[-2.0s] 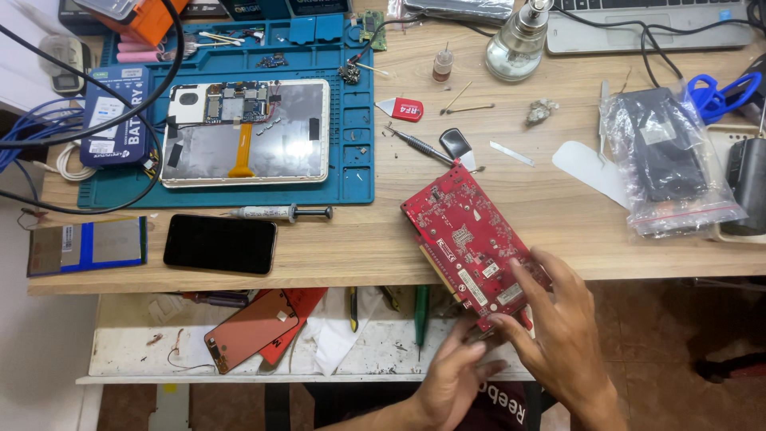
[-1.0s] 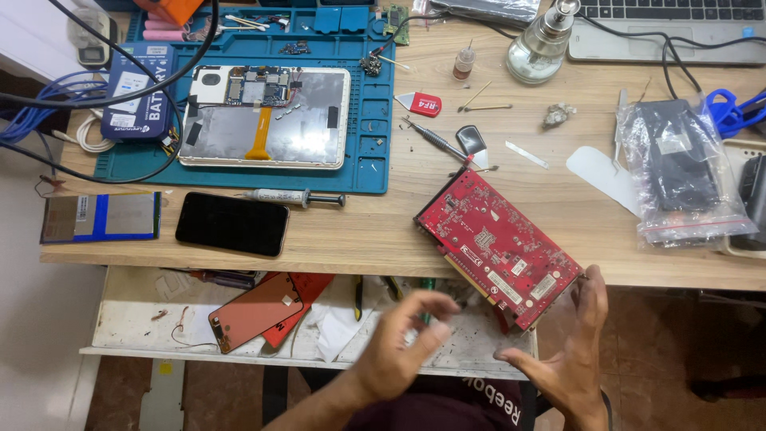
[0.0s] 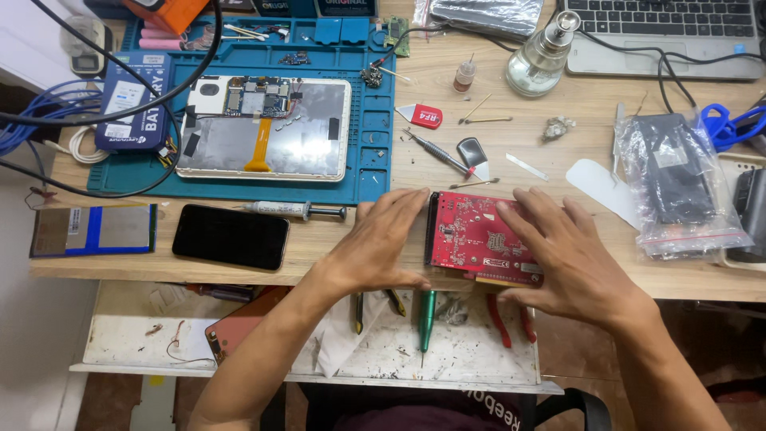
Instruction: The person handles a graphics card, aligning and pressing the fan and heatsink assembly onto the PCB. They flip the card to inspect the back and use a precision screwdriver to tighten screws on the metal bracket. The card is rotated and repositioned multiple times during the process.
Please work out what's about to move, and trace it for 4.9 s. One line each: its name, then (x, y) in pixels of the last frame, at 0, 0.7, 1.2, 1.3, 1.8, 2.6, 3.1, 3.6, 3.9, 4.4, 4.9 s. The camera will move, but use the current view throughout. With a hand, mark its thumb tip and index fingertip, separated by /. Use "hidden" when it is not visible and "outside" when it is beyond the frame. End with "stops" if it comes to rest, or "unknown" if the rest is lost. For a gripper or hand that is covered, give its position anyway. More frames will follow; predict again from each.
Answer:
left hand: (429, 295)/(426, 193) (439, 277)/(423, 183) (440, 275)/(424, 182) (440, 275)/(424, 183) (439, 275)/(426, 185) (447, 278)/(425, 185) (448, 278)/(427, 186) (446, 273)/(442, 209) (444, 274)/(430, 198) (445, 266)/(431, 196) (446, 286)/(430, 197)

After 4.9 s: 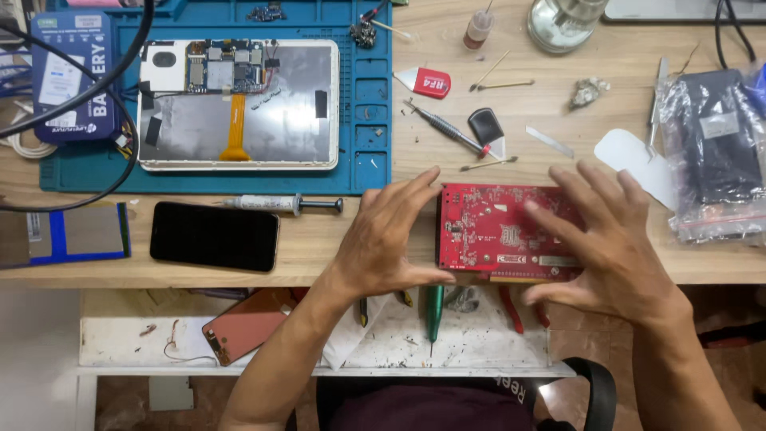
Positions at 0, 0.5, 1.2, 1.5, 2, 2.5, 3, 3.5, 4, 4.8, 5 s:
gray precision screwdriver: (449, 129) (449, 129) (449, 129) (439, 121) (464, 118) (469, 195) (465, 239) (473, 250) (473, 255) (486, 261) (499, 265)
left hand: (457, 285)/(438, 186) (454, 276)/(444, 181) (450, 283)/(439, 179) (445, 283)/(435, 180) (441, 283)/(432, 182) (403, 213)/(398, 174) (409, 236)/(413, 223) (428, 253)/(421, 239) (432, 258)/(425, 246) (439, 264)/(433, 257) (437, 261)/(434, 257)
right hand: (525, 306)/(530, 204) (589, 306)/(623, 221) (534, 190)/(536, 163) (458, 136)/(466, 119) (471, 129)/(466, 118) (479, 205)/(461, 194) (473, 251)/(460, 240) (482, 260)/(471, 249) (486, 264)/(472, 253) (499, 275)/(474, 253) (491, 277)/(499, 224)

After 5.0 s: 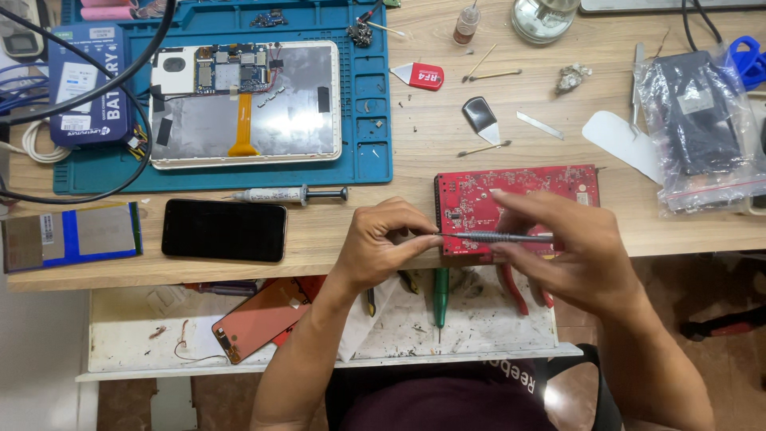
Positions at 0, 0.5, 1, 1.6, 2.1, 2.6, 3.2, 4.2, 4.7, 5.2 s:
gray precision screwdriver: (500, 237) (502, 228) (490, 254) (471, 257) (439, 267) (441, 274) hidden hidden hidden hidden
left hand: (441, 239)/(438, 235) (441, 242)/(439, 233) (450, 271)/(428, 187) (452, 263)/(429, 173) (455, 266)/(428, 172) stops
right hand: (494, 247)/(497, 194) (495, 235)/(514, 206) (488, 264)/(498, 234) (471, 270)/(476, 240) (478, 260)/(442, 260) (452, 270)/(479, 271) (484, 260)/(476, 273) (446, 281)/(497, 274) (505, 277)/(478, 273) (451, 281)/(495, 274)

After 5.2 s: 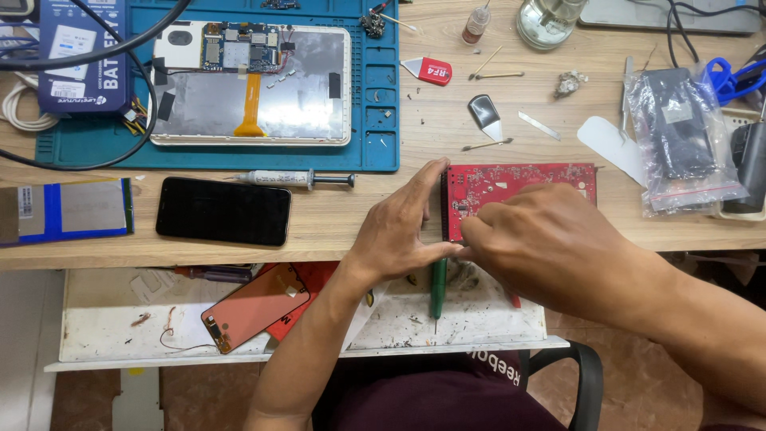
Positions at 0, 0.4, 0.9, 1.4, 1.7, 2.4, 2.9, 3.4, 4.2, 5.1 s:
gray precision screwdriver: hidden hidden hidden hidden hidden hidden (513, 163) (464, 122) (486, 159) (485, 181)
left hand: (464, 256)/(442, 160) (465, 255)/(443, 160) (467, 256)/(444, 161) (468, 258)/(445, 161) (468, 257)/(443, 161) (470, 256)/(446, 162) (472, 252)/(446, 154) (469, 253)/(442, 159) (416, 183)/(412, 148) (411, 181)/(412, 175)
right hand: (463, 265)/(508, 257) (459, 268)/(505, 257) (492, 283)/(492, 242) (496, 280)/(496, 254) (477, 254)/(507, 256) (486, 260)/(506, 251) (510, 179)/(523, 174) (462, 127)/(463, 115) (481, 162)/(476, 151) (478, 183)/(471, 173)

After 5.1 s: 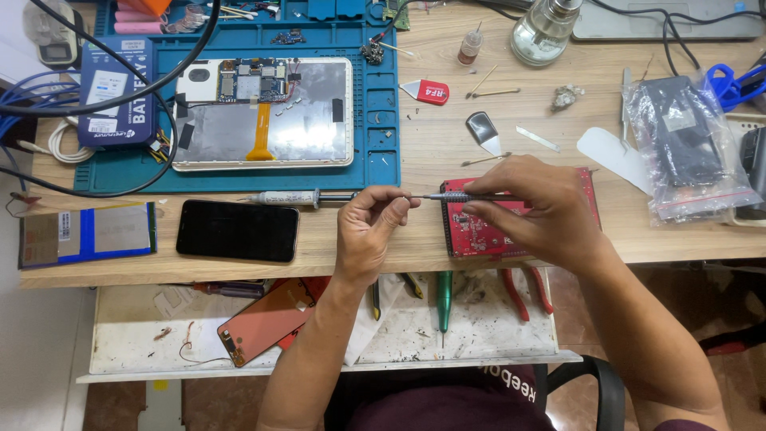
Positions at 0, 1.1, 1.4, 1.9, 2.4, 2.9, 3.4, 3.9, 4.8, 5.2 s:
gray precision screwdriver: (474, 198) (487, 194) (505, 181) (491, 178) (485, 174) (466, 174) hidden hidden (456, 169) (459, 169)
left hand: (407, 199)/(408, 193) (421, 211)/(415, 181) (436, 196)/(436, 170) (443, 187)/(444, 175) (441, 186)/(444, 176) (445, 190)/(444, 174) (443, 191)/(449, 178) stops
right hand: (467, 199)/(460, 190) (489, 201)/(483, 189) (496, 192)/(506, 182) (485, 192)/(493, 181) (477, 188)/(486, 180) (467, 171)/(502, 183) (458, 161)/(497, 176) (461, 160)/(480, 180) (452, 180)/(445, 154) (444, 178)/(504, 166)

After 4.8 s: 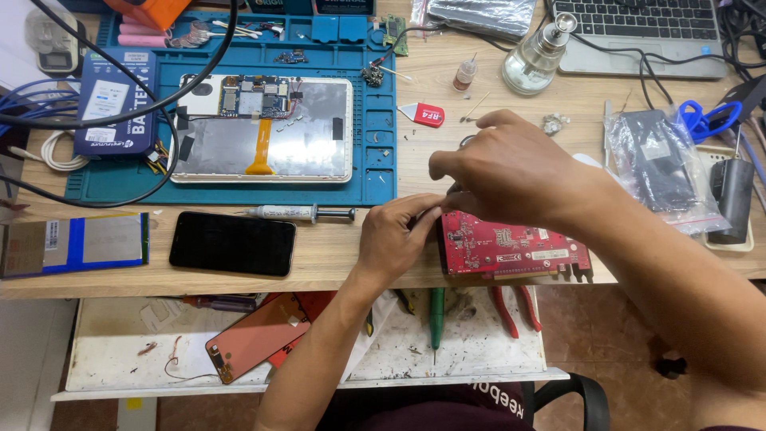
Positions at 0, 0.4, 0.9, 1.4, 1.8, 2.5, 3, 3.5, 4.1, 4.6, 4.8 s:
gray precision screwdriver: (454, 190) (456, 191) (460, 191) (463, 191) (494, 191) (565, 189) (634, 259) (626, 260) (635, 266) (637, 297) (635, 301)
left hand: (440, 210)/(445, 197) (441, 210)/(444, 200) (463, 256)/(442, 200) (462, 282)/(444, 196) (459, 280)/(443, 197) (461, 286)/(441, 194) (460, 285)/(450, 199) (410, 143)/(411, 135) (471, 155)/(473, 158) (587, 278)/(573, 232) (575, 269)/(564, 225)
right hand: (449, 201)/(443, 176) (442, 198)/(499, 189) (443, 202)/(497, 188) (462, 200)/(491, 190) (479, 173)/(488, 190) (554, 204)/(566, 181) (641, 262)/(643, 259) (633, 263)/(635, 260) (643, 270)/(641, 265) (639, 304)/(641, 295) (638, 308)/(643, 300)

